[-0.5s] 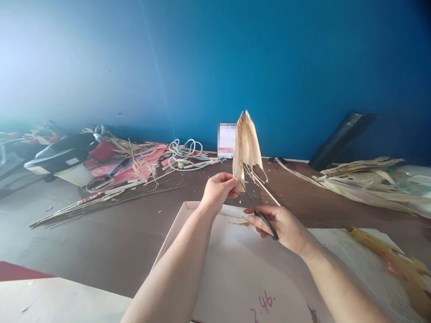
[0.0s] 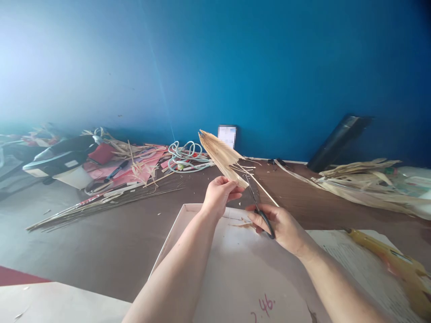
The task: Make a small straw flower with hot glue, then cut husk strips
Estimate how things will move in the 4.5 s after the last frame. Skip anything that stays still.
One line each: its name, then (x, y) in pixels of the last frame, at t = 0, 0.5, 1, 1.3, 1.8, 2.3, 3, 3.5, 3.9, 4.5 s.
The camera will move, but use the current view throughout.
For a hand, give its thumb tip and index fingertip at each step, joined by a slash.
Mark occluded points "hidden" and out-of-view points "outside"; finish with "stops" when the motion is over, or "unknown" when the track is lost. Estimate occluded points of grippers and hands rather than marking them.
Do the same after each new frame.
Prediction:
dried corn husk piece: (223, 155) (221, 163) (220, 163) (220, 164) (220, 157) (232, 152) (239, 156) (238, 157) (238, 156) (243, 158)
left hand: (239, 180)/(234, 182) (245, 182)/(240, 184) (244, 183)/(239, 183) (243, 183)/(239, 182) (238, 179)/(233, 182) (236, 180)/(234, 182) (240, 184)/(238, 186) (240, 183)/(237, 186) (240, 183)/(237, 186) (244, 185)/(240, 189)

